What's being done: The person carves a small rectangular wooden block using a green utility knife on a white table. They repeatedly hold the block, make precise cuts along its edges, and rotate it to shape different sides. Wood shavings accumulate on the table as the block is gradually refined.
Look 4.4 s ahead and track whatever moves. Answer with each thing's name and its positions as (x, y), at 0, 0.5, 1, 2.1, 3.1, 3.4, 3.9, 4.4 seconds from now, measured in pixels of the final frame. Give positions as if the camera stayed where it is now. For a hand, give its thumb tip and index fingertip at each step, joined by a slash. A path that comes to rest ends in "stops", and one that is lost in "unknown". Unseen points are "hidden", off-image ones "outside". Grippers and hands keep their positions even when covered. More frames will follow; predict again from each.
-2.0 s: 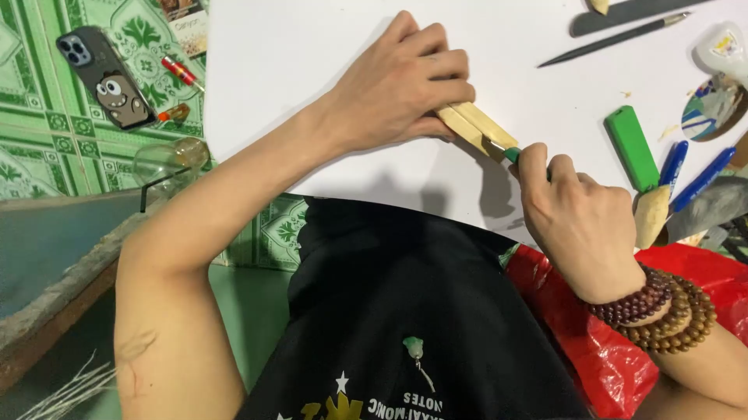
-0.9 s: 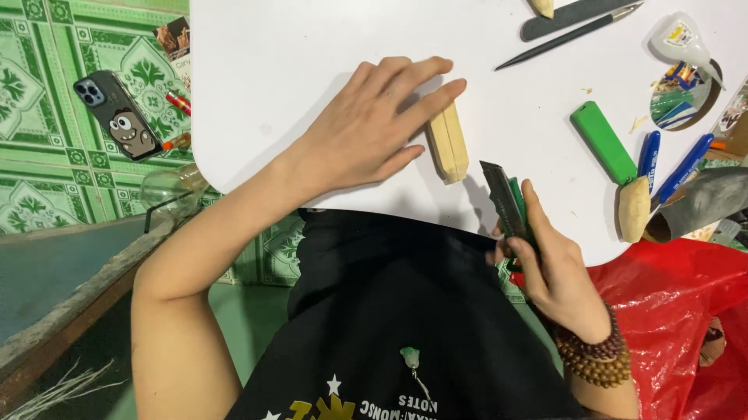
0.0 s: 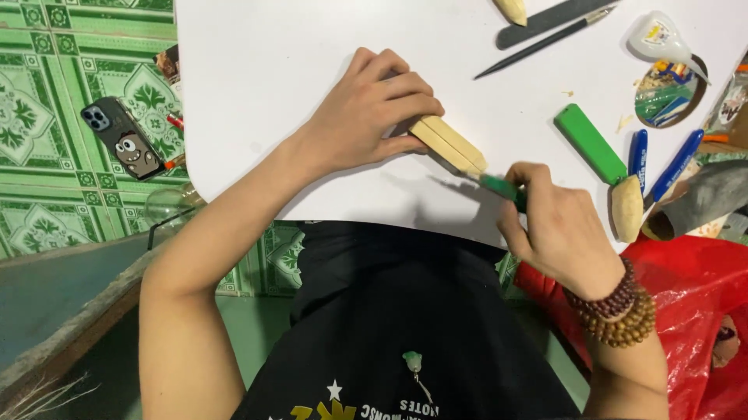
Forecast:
rectangular wooden block: (448, 144) (438, 137) (437, 134) (445, 140) (448, 144) (449, 143) (440, 136) (435, 130)
green utility knife: (507, 190) (501, 166) (496, 169) (524, 195) (536, 205) (527, 197) (492, 178) (484, 152)
left hand: (429, 152)/(440, 108) (433, 148)/(430, 113) (436, 147)/(429, 112) (432, 143)/(432, 110) (433, 146)/(434, 111) (432, 145)/(432, 110) (416, 165)/(409, 91) (419, 139)/(420, 110)
right hand: (507, 204)/(516, 180) (513, 166)/(460, 126) (528, 175)/(463, 137) (548, 196)/(496, 167) (553, 209)/(511, 179) (546, 213)/(532, 175) (494, 191)/(479, 145) (486, 157)/(437, 121)

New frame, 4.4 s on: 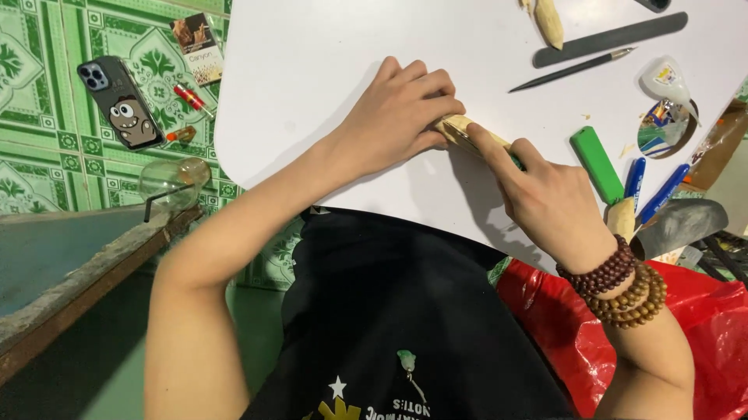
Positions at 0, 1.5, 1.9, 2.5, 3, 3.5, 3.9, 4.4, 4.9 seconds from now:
rectangular wooden block: (467, 134) (458, 130) (465, 135) (468, 139) (471, 142) (473, 143) (474, 144) (483, 152) (489, 153)
green utility knife: (513, 160) (506, 152) (507, 162) (520, 180) (528, 183) (535, 192) (539, 193) (532, 192) (507, 181)
left hand: (450, 141)/(456, 114) (452, 142)/(460, 118) (456, 149)/(459, 118) (455, 147)/(460, 117) (458, 150)/(465, 114) (461, 144)/(468, 116) (456, 149)/(461, 119) (480, 180)/(492, 143) (495, 170)/(496, 140)
right hand: (512, 165)/(475, 126) (525, 161)/(465, 119) (538, 172)/(472, 134) (549, 190)/(489, 154) (550, 186)/(501, 158) (561, 200)/(509, 168) (545, 209)/(515, 169) (552, 213)/(539, 176) (538, 211)/(524, 187)

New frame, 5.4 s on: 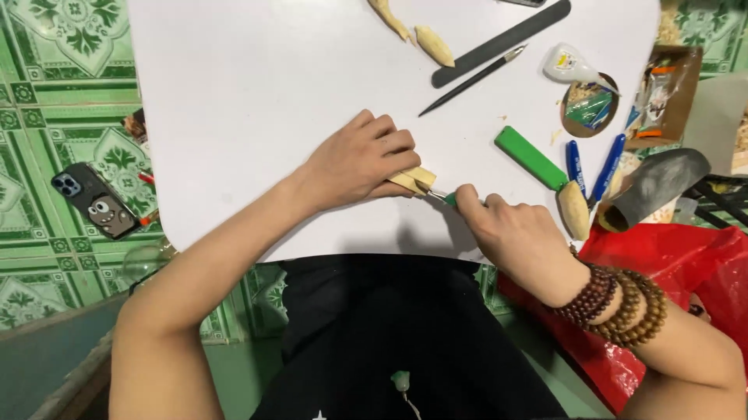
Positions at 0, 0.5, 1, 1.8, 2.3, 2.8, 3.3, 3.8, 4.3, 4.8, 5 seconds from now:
rectangular wooden block: (407, 178) (409, 174) (395, 174) (390, 173) (391, 173) (391, 174) (389, 171) (398, 172) stops
green utility knife: (451, 199) (504, 213) (451, 190) (405, 177) (403, 177) (402, 178) (401, 176) (418, 174) (433, 196) (445, 216) (447, 218)
left hand: (418, 200)/(412, 163) (420, 193)/(413, 162) (387, 165)/(379, 117) (384, 169)/(370, 145) (384, 165)/(371, 145) (384, 167)/(370, 147) (384, 172)/(370, 149) (392, 184)/(396, 154) stops
right hand: (483, 218)/(480, 216) (518, 229)/(519, 216) (454, 217)/(451, 164) (416, 197)/(404, 144) (414, 196)/(402, 144) (415, 200)/(400, 147) (415, 198)/(398, 148) (442, 193)/(440, 193) (443, 209)/(452, 208) (444, 227)/(459, 229) (447, 229)/(460, 229)

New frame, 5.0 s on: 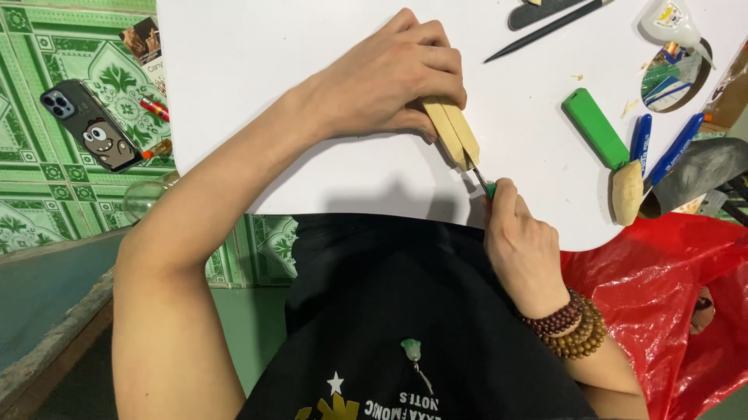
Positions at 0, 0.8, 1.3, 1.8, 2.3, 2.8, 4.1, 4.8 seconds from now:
rectangular wooden block: (451, 132) (459, 116) (453, 122) (431, 138) (414, 156) (430, 135) (424, 134) (432, 140)
green utility knife: (490, 189) (539, 216) (512, 209) (495, 194) (545, 216) (508, 163) (497, 187) (509, 176)
left hand: (440, 145)/(453, 109) (441, 143)/(447, 89) (449, 172)/(433, 109) (414, 155)/(418, 111) (469, 179)/(468, 170) (412, 164)/(418, 95) (416, 155)/(415, 115) (415, 157)/(417, 118)
right hand: (488, 200)/(502, 202) (530, 225)/(540, 206) (502, 225)/(511, 177) (489, 209)/(488, 148) (597, 288)/(580, 162) (469, 150)/(485, 173) (490, 215)/(461, 189) (506, 186)/(520, 162)

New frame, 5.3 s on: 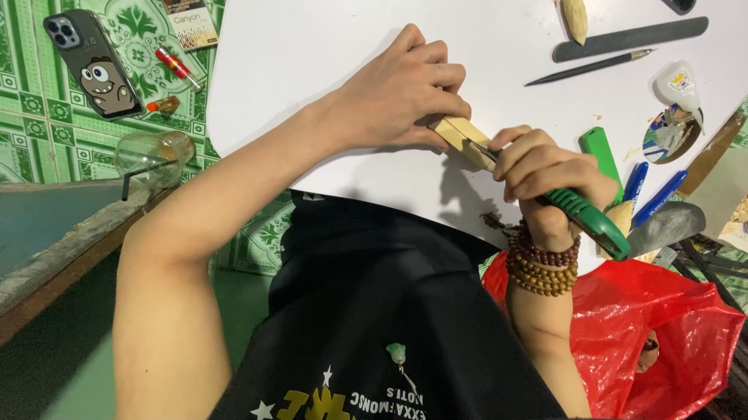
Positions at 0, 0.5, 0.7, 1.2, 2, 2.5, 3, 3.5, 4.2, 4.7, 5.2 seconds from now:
rectangular wooden block: (467, 141) (468, 143) (468, 139) (464, 137) (440, 116) hidden hidden hidden (454, 123) (464, 129) (468, 136)
green utility knife: (563, 201) (589, 218) (617, 246) (559, 177) (551, 172) (534, 174) (523, 183) (538, 180) (539, 172) (535, 176) (542, 186)
left hand: (449, 156)/(459, 120) (449, 155)/(459, 117) (443, 150)/(459, 116) (442, 134)/(455, 112) (439, 135)/(441, 116) (436, 143)/(420, 121) (440, 142)/(424, 121) (443, 146)/(447, 122) (450, 144)/(469, 113) stops
right hand: (547, 215)/(519, 198) (543, 198)/(535, 211) (585, 229)/(578, 242) (516, 155)/(494, 170) (496, 154)/(475, 161) (493, 137)/(472, 163) (479, 149)/(465, 169) (484, 157)/(461, 157) (508, 151)/(482, 160) (501, 149)/(481, 163) (510, 161)/(489, 171)

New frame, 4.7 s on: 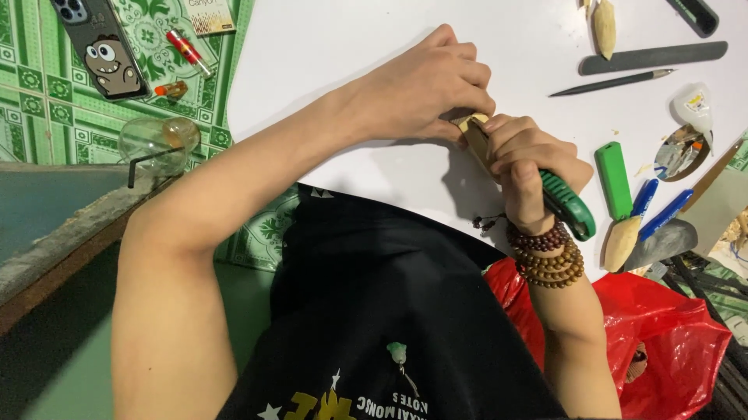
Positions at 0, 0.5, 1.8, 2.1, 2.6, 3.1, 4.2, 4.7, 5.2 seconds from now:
rectangular wooden block: (477, 138) (481, 144) (482, 148) (484, 149) (482, 148) (485, 145) (501, 149) stops
green utility knife: (552, 190) (557, 200) (561, 229) (562, 233) (567, 248) (579, 264) (564, 265) (548, 260) (522, 265)
left hand: (466, 146)/(481, 119) (465, 148)/(478, 121) (458, 160)/(480, 122) (461, 159)/(479, 123) (463, 152)/(475, 123) (468, 146)/(482, 115) (518, 223)/(517, 223) (502, 225)/(508, 219) (488, 197)/(485, 200)
right hand: (520, 162)/(496, 173) (527, 174)/(504, 181) (538, 211)/(513, 211) (542, 216)/(516, 218) (546, 233)/(521, 233) (550, 242)/(526, 243) (566, 294)/(549, 217) (533, 274)/(527, 236) (515, 365)/(525, 247)

